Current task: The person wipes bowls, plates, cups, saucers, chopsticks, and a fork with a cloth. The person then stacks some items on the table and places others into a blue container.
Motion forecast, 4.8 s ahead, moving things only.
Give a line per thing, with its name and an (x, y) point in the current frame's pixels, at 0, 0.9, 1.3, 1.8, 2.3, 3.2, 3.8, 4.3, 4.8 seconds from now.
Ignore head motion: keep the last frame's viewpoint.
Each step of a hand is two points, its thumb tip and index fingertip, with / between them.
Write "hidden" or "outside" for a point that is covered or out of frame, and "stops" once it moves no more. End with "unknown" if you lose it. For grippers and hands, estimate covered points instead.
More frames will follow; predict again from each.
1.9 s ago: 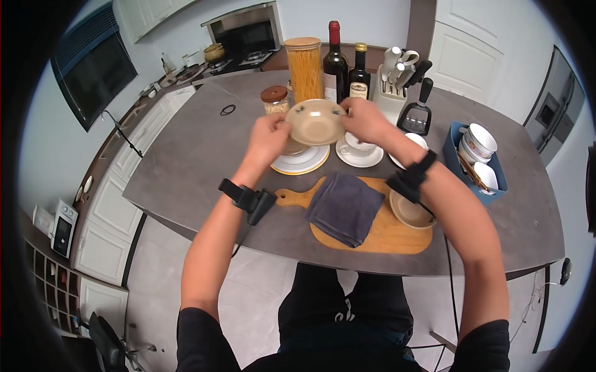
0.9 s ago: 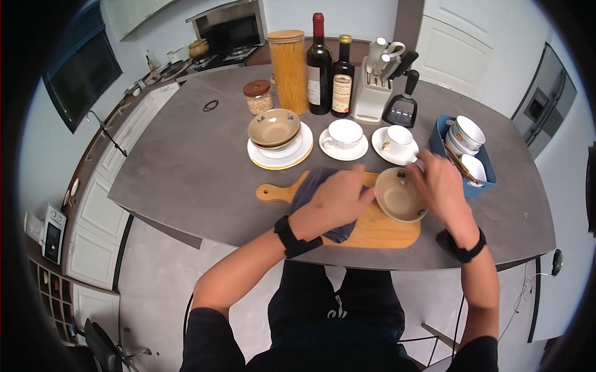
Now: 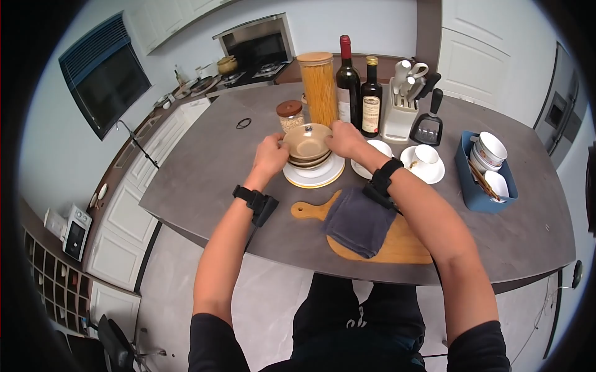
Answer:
dark gray cloth: (359, 222) (375, 237) (413, 248) (427, 263) (441, 255) (459, 244) (504, 239) (485, 247) (451, 260)
rounded white teacup: (379, 149) (379, 149) (379, 149) (379, 149) (379, 149) (379, 149) (421, 206) (423, 255) (396, 229)
left hand: (284, 144)/(285, 139) (365, 209)/(370, 196) (371, 213)/(373, 205) (383, 244)/(388, 231) (407, 240)/(412, 228) (420, 192)/(415, 188) (414, 221)/(417, 217) (411, 278)/(417, 267) (399, 255)/(400, 242)
right hand: (329, 138)/(334, 137) (385, 220)/(390, 211) (401, 204)/(401, 205) (406, 235)/(406, 225) (430, 249)/(425, 240) (464, 245)/(447, 231) (440, 252)/(453, 217) (453, 221)/(420, 216) (406, 253)/(407, 234)

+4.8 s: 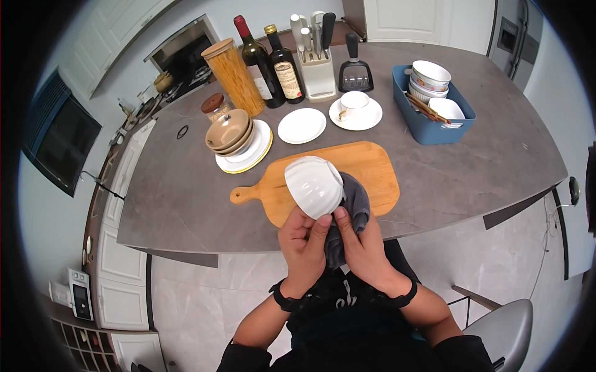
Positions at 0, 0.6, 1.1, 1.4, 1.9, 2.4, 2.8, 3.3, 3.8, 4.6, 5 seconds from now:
dark gray cloth: (353, 205) (354, 211) (379, 220) (378, 195) (368, 229) (362, 224) (402, 186) (426, 186) (426, 185) (425, 187) (433, 185)
rounded white teacup: (315, 186) (311, 180) (345, 216) (341, 220) (339, 227) (349, 248) (356, 209) (375, 157) (367, 160) (373, 159) (373, 159)
small white saucer: (302, 126) (302, 126) (302, 126) (302, 126) (302, 126) (302, 126) (302, 126) (302, 126) (302, 126) (307, 125) (297, 114)
left hand: (325, 213)/(324, 199) (321, 209)/(322, 200) (368, 244)/(334, 182) (358, 258)/(331, 192) (358, 249)/(343, 189) (375, 262)/(354, 210) (376, 238)/(346, 179) (390, 174)/(365, 138) (376, 185)/(357, 144) (288, 132)/(277, 126) (281, 123)/(279, 119)
right hand: (338, 210)/(337, 188) (355, 234)/(351, 198) (370, 211)/(354, 200) (383, 215)/(377, 186) (359, 239)/(346, 222) (359, 240)/(349, 198) (407, 180)/(404, 161) (445, 167)/(434, 161) (447, 168)/(436, 161) (444, 169)/(434, 161) (456, 170)/(441, 162)

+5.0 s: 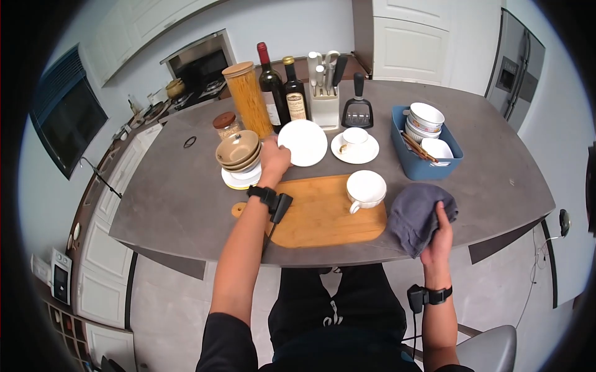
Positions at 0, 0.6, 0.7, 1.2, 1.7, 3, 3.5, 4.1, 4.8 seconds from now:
dark gray cloth: (418, 216) (291, 227) (288, 237) (291, 224) (337, 219) (346, 228) (412, 208) (430, 204) (427, 204)
small white saucer: (303, 142) (284, 194) (295, 199) (318, 269) (294, 231) (321, 255) (295, 154) (304, 150) (304, 153)
left hand: (287, 149)/(286, 145) (226, 214)/(285, 203) (226, 219)/(281, 209) (279, 242)/(297, 224) (267, 236)/(284, 218) (299, 229)/(309, 227) (279, 161)/(281, 153) (297, 152)/(295, 151) (288, 161)/(281, 147)
right hand: (440, 202)/(427, 195) (299, 273)/(280, 225) (293, 288)/(267, 240) (298, 240)/(284, 210) (319, 219)/(325, 207) (348, 243)/(337, 216) (416, 207)/(413, 193) (436, 196)/(433, 191) (436, 195)/(432, 190)

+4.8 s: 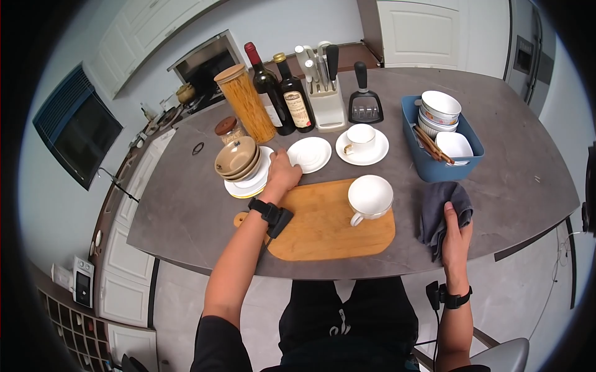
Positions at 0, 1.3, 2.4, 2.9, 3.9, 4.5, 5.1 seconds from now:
dark gray cloth: (441, 213) (442, 213) (443, 213) (443, 213) (369, 235) (352, 277) (368, 253)
rounded white teacup: (371, 197) (310, 147) (308, 145) (310, 146) (305, 149) stops
straight white cup with gold handle: (360, 139) (360, 139) (360, 139) (360, 139) hidden (345, 237) (319, 214)
left hand: (291, 165)/(283, 151) (307, 162)/(311, 128) (311, 165)/(307, 133) (310, 167)/(309, 132) (369, 237)/(371, 231) (335, 268)/(332, 261) (317, 242)/(314, 229)
right hand: (450, 203)/(447, 196) (450, 204)/(448, 197) (448, 204)/(448, 195) (449, 204)/(447, 196) (366, 249)/(371, 206) (374, 227)/(338, 225) (369, 244)/(366, 230)

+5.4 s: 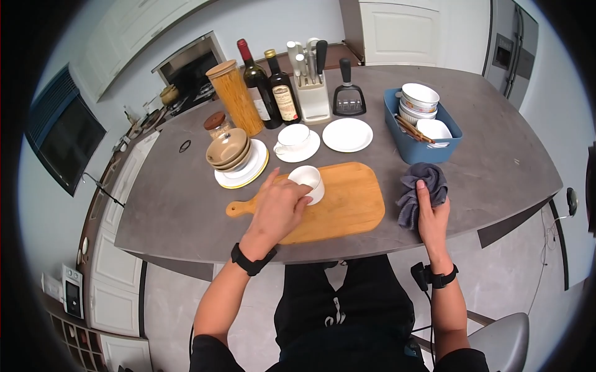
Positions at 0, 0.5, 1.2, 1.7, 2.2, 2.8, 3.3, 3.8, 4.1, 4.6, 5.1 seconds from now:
dark gray cloth: (419, 193) (423, 192) (426, 189) (375, 226) (379, 233) (384, 269) (350, 226) (353, 205) (403, 191) (427, 193) (427, 191)
large white saucer: (347, 135) (358, 131) (358, 129) (354, 249) (358, 203) (354, 226) (327, 223) (348, 265) (352, 200) (355, 129) (352, 135)
left hand: (305, 200)/(308, 193) (350, 152)/(345, 148) (346, 133)/(341, 133) (351, 267)/(362, 255) (340, 249)/(344, 232) (340, 254)/(308, 204) (295, 231)/(340, 212) (327, 235)/(343, 217) (317, 180)/(336, 182) (346, 121)/(343, 124) (341, 137)/(333, 135)
right hand: (421, 181)/(415, 177) (423, 183)/(415, 183) (435, 185)/(427, 175) (371, 233)/(363, 195) (379, 222)/(374, 201) (379, 253)/(372, 233) (352, 273)/(333, 224) (355, 235)/(339, 191) (394, 196)/(402, 175) (433, 187)/(427, 183) (434, 188)/(428, 182)

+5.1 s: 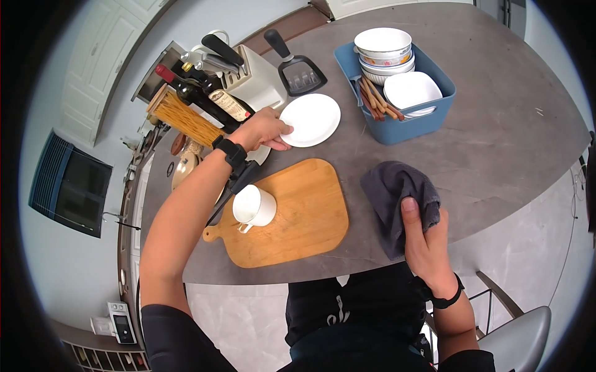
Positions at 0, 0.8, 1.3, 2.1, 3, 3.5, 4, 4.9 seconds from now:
dark gray cloth: (398, 200) (401, 206) (400, 206) (403, 201) (300, 283) (256, 285) (245, 269) (263, 235)
straight white cup with gold handle: (254, 206) (254, 206) (278, 150) (307, 111) (298, 119) stops
left hand: (293, 128)/(289, 125) (266, 194)/(246, 172) (275, 170)/(268, 132) (310, 124)/(302, 94) (270, 277)/(274, 233) (220, 276)/(219, 263) (219, 253)/(225, 236) (229, 231)/(226, 222)
right hand: (405, 198)/(401, 182) (414, 194)/(405, 180) (410, 196)/(405, 183) (412, 192)/(405, 189) (313, 273)/(296, 244) (262, 282)/(269, 241) (233, 292)/(255, 245) (312, 225)/(315, 216)

